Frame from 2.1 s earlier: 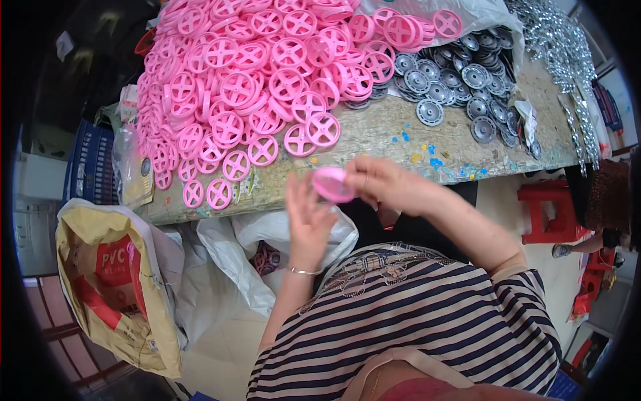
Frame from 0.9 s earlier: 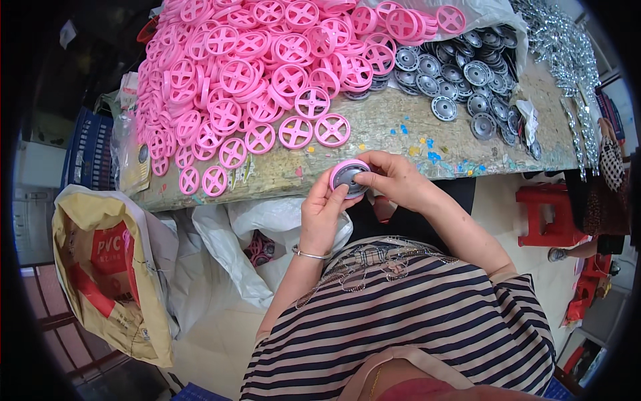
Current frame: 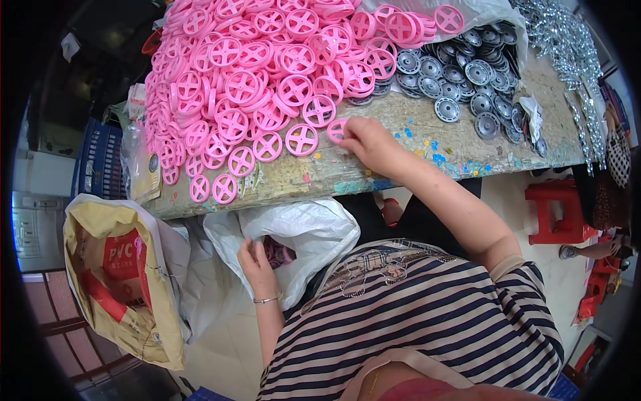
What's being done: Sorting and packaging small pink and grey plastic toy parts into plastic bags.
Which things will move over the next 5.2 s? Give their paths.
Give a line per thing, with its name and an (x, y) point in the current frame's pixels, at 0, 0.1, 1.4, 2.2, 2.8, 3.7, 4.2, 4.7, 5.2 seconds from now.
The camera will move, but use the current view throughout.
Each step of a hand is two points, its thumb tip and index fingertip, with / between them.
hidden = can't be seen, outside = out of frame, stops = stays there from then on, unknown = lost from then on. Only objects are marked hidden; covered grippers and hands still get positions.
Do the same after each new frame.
pink plastic toy wheel: (342, 131) (337, 167) (337, 192) hidden hidden hidden hidden hidden hidden
grey plastic hubcap: (448, 109) (448, 109) (349, 193) hidden hidden hidden hidden hidden hidden
pink plastic toy wheel: (358, 78) (358, 78) (358, 78) (356, 79) (353, 195) (344, 183) (354, 175) (353, 188) (272, 257)
grey plastic hubcap: hidden hidden hidden hidden hidden (377, 110) (355, 178) (354, 189) (271, 259)
left hand: (256, 245)/(249, 238) (278, 222)/(264, 208) (343, 195)/(343, 175) (259, 247)/(250, 239) (344, 190)/(343, 172) (337, 186)/(339, 174) (346, 186)/(342, 165) (342, 195)/(342, 175) (257, 254)/(254, 248)
right hand: (344, 143)/(348, 136) (345, 156)/(351, 153) (357, 189)/(350, 174) (359, 90)/(364, 83) (358, 148)/(354, 139) (387, 101)/(381, 89) (356, 172)/(351, 159) (353, 184)/(352, 182) (308, 161)/(306, 150)

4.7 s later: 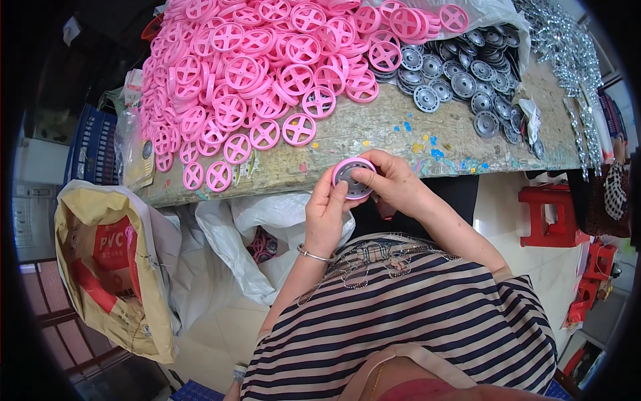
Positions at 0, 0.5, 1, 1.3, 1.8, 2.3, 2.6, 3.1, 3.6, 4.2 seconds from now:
pink plastic toy wheel: (354, 177) (266, 247) hidden hidden hidden hidden hidden hidden hidden hidden
grey plastic hubcap: (355, 179) (265, 249) hidden hidden hidden hidden hidden hidden hidden hidden
pink plastic toy wheel: (298, 129) (299, 129) (327, 171) (340, 170) (347, 165) (348, 177) (338, 189) (350, 176) (345, 189) (271, 244)
grey plastic hubcap: (426, 98) (426, 98) (426, 98) (426, 94) (348, 157) (345, 177) (338, 187) (346, 177) (340, 193) (264, 240)
left hand: (342, 184)/(343, 164) (251, 243)/(248, 237) (313, 177)/(315, 162) (322, 174)/(328, 160) (344, 170)/(341, 153) (344, 183)/(342, 163) (322, 184)/(332, 174) (353, 193)/(333, 160) (358, 189)/(352, 164) (259, 235)/(254, 228)
right hand: (354, 173)/(352, 172) (308, 150)/(307, 138) (341, 184)/(340, 175) (421, 105)/(426, 85) (365, 152)/(359, 141) (354, 177)/(355, 169) (348, 189)/(344, 176) (353, 173)/(347, 170) (348, 189)/(340, 184) (367, 103)/(370, 92)

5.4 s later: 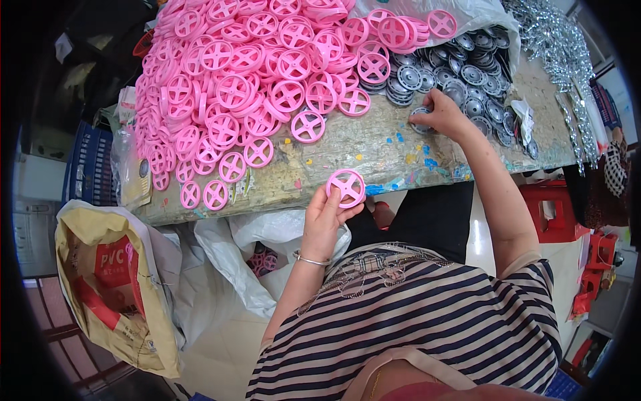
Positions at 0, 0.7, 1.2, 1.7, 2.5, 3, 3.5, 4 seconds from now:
pink plastic toy wheel: (346, 187) (351, 189) (339, 191) (292, 215) hidden hidden hidden hidden
grey plastic hubcap: (422, 119) (352, 192) (338, 194) (290, 217) hidden hidden hidden hidden
pink plastic toy wheel: (307, 126) (307, 126) (307, 126) (307, 126) (302, 202) (307, 188) (314, 174) (341, 181)
grey plastic hubcap: hidden hidden hidden hidden (305, 121) (311, 114) (321, 131) (339, 184)
left hand: (333, 188)/(344, 180) (346, 197)/(347, 178) (328, 195)/(338, 181) (302, 225)/(288, 208) (298, 198)/(286, 182) (297, 193)/(305, 182) (309, 180)/(313, 167) (339, 191)/(337, 169)
right hand: (413, 118)/(424, 106) (353, 182)/(351, 173) (348, 193)/(346, 184) (333, 185)/(328, 182) (308, 189)/(313, 188) (317, 123)/(316, 110) (335, 123)/(329, 116) (344, 180)/(339, 162)

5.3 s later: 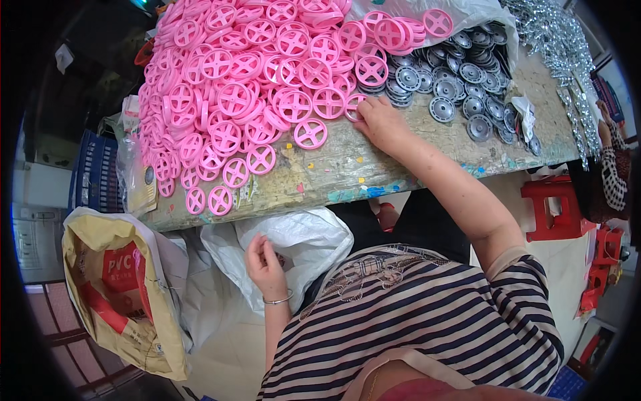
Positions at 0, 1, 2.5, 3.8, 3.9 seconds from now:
pink plastic toy wheel: (359, 107) (342, 195) (339, 205) hidden hidden
grey plastic hubcap: hidden (415, 67) (339, 208) hidden hidden
pink plastic toy wheel: (311, 133) (311, 133) (311, 133) (338, 197) (339, 197)
left hand: (267, 245)/(258, 235) (333, 199)/(337, 183) (350, 201)/(343, 184) (337, 196)/(338, 185) (336, 197)/(337, 186)
right hand: (358, 120)/(363, 112) (410, 74)/(414, 71) (344, 202)/(339, 196) (392, 88)/(400, 81) (392, 86)/(404, 77)

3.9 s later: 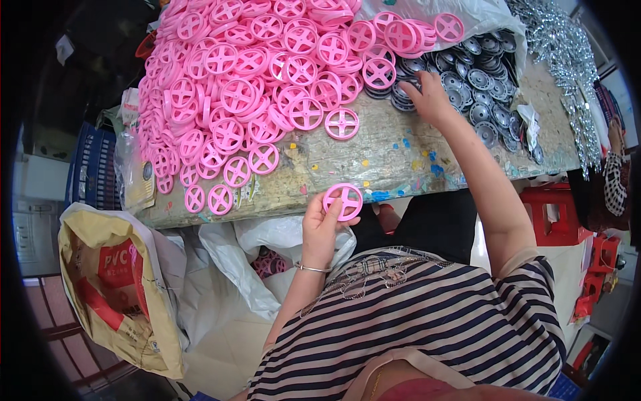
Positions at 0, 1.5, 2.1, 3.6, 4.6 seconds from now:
pink plastic toy wheel: (343, 202) (304, 225) hidden hidden hidden
pink plastic toy wheel: (342, 123) (342, 123) (337, 141) (344, 192) (346, 199)
left hand: (339, 200)/(341, 189) (288, 228)/(291, 215) (278, 235)/(257, 220) (342, 200)/(338, 179) (366, 210)/(340, 170)
right hand: (399, 89)/(410, 80) (351, 181)/(350, 175) (345, 140)/(350, 140) (348, 193)/(346, 179) (347, 206)/(340, 197)

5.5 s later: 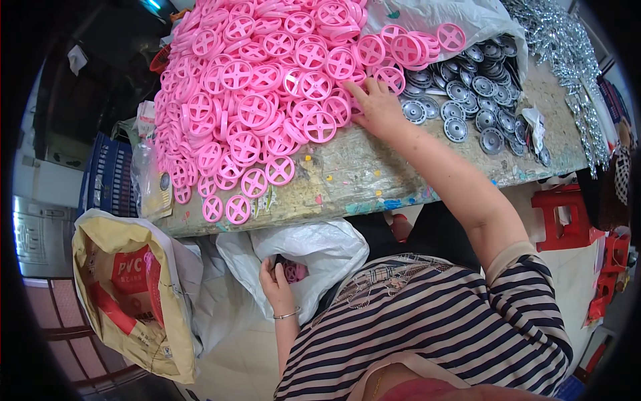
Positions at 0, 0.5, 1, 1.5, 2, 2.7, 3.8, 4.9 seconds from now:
pink plastic toy wheel: hidden (385, 85) (357, 205) (356, 206) (358, 208) (363, 202) (286, 257) hidden
grey plastic hubcap: (413, 111) (413, 111) (413, 111) (400, 130) (408, 122) (366, 205) (286, 256) hidden
left hand: (277, 266)/(268, 259) (296, 244)/(293, 233) (345, 202)/(346, 187) (346, 210)/(348, 197) (349, 212)/(351, 200) (358, 212)/(354, 191) (271, 255)/(275, 245) (343, 212)/(348, 207)
right hand: (360, 115)/(349, 82) (364, 102)/(367, 76) (379, 181)/(373, 160) (404, 124)/(410, 103) (403, 133)/(409, 116) (371, 203)/(364, 180) (362, 186)/(359, 178) (448, 132)/(457, 115)

